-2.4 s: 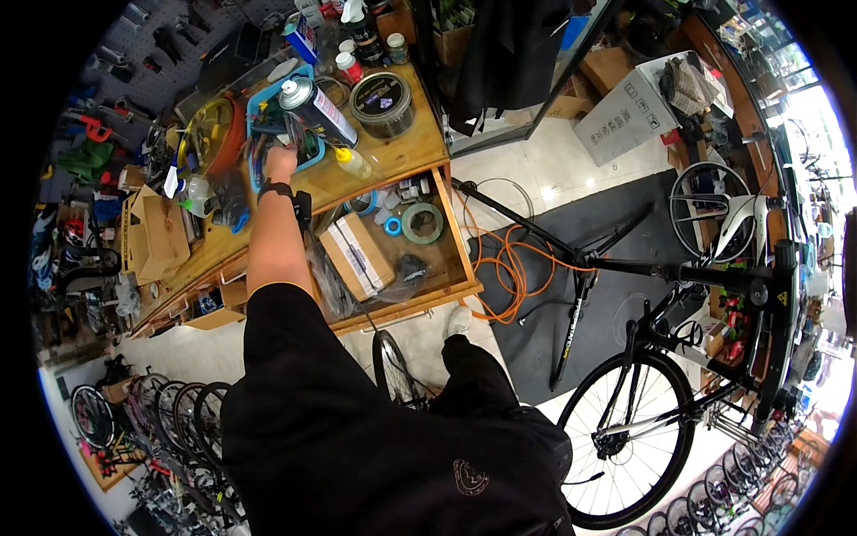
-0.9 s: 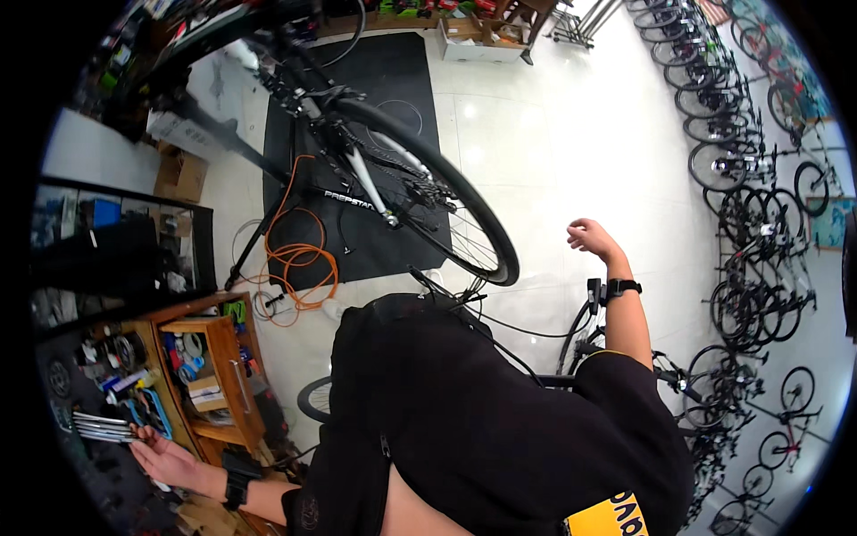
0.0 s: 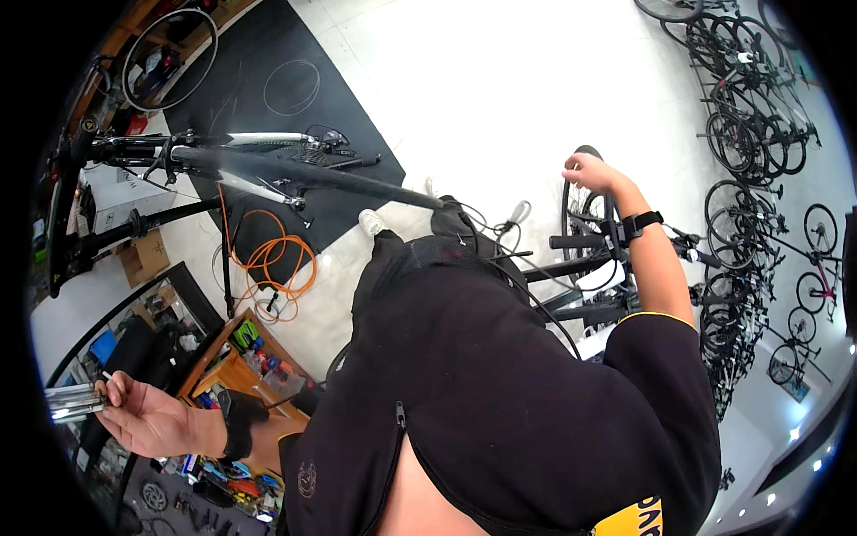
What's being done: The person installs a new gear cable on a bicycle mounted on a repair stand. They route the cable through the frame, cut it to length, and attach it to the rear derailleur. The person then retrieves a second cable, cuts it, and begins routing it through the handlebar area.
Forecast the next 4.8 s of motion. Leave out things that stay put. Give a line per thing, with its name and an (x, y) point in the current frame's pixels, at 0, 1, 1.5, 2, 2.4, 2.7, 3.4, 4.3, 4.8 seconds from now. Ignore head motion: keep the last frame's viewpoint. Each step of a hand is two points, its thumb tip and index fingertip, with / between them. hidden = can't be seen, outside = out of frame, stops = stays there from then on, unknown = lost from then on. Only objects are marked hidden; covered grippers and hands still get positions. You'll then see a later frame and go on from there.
hex key set in green holder: (67, 402) (184, 513) (177, 497) outside outside outside hidden hidden hidden
left hand: (104, 411)/(97, 388) (248, 487)/(229, 469) (261, 437)/(235, 421) (409, 61)/(385, 47) outside outside unknown
right hand: (565, 173)/(568, 170) (525, 102)/(531, 105) (397, 39)/(395, 35) unknown

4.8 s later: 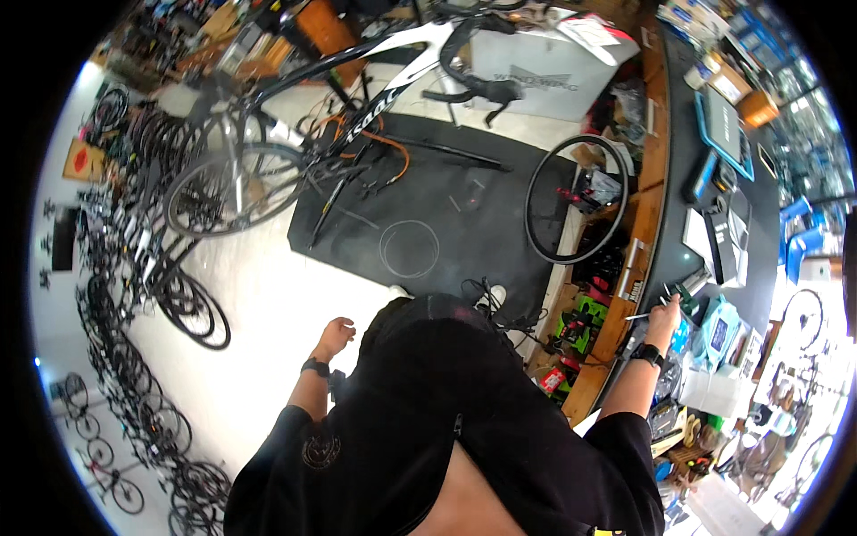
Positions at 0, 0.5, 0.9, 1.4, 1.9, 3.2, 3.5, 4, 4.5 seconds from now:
single silver hex key: (640, 316) (622, 273) (298, 220) (277, 223) (280, 221) (323, 193) hidden hidden hidden
thin steel gear cable: (356, 216) (356, 216) (356, 216) (356, 216) (365, 184) (336, 169) (336, 169) (338, 169) hidden
left hand: (353, 329)/(353, 324) (290, 287)/(290, 279) (265, 207)/(281, 206) (264, 206)/(269, 210) (281, 202)/(285, 208) (318, 166)/(322, 164) (318, 169)/(321, 171) (311, 174)/(317, 175) (313, 164)/(319, 169)
right hand: (673, 300)/(670, 296) (635, 254)/(628, 253) (283, 207)/(290, 204) (266, 212)/(273, 209) (329, 168)/(335, 173) (316, 153)/(313, 161) (319, 159)/(314, 167) (323, 155)/(318, 165) (315, 164)/(323, 172)

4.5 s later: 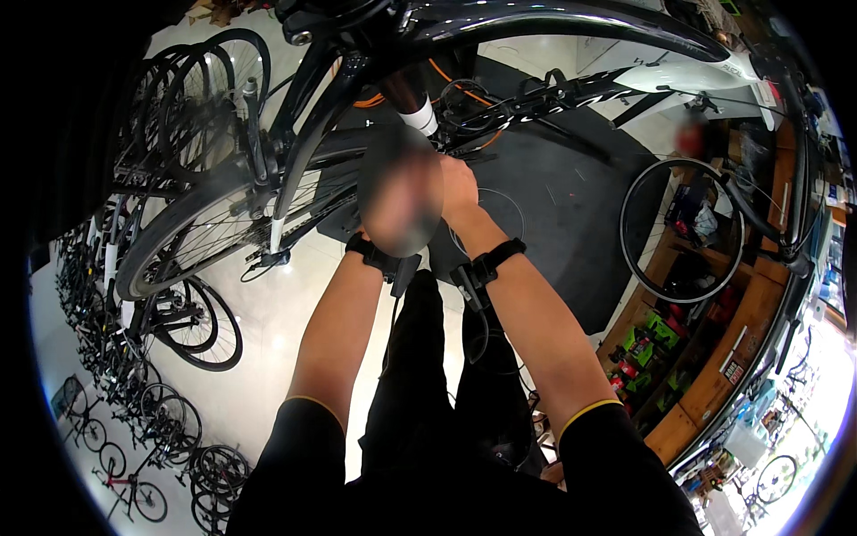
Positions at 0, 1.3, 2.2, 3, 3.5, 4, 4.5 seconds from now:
black and white road bicycle: (485, 83) (485, 83) (508, 101) (484, 95) (473, 75) (474, 71) (464, 65)
thin steel gear cable: hidden (416, 180) (411, 218) (423, 220) (706, 254) (706, 254) hidden
left hand: (414, 157)/(425, 165) (422, 218)/(426, 216) (413, 254)/(412, 255) (438, 249)/(424, 245) (714, 256)/(703, 231) (842, 348)/(840, 333) (813, 148)/(800, 126)
right hand: (424, 161)/(433, 173) (723, 332)/(716, 337) (800, 104)/(802, 97) (796, 101)/(798, 86) (797, 119)/(803, 95) (802, 143)/(803, 135) (808, 134)/(797, 124)

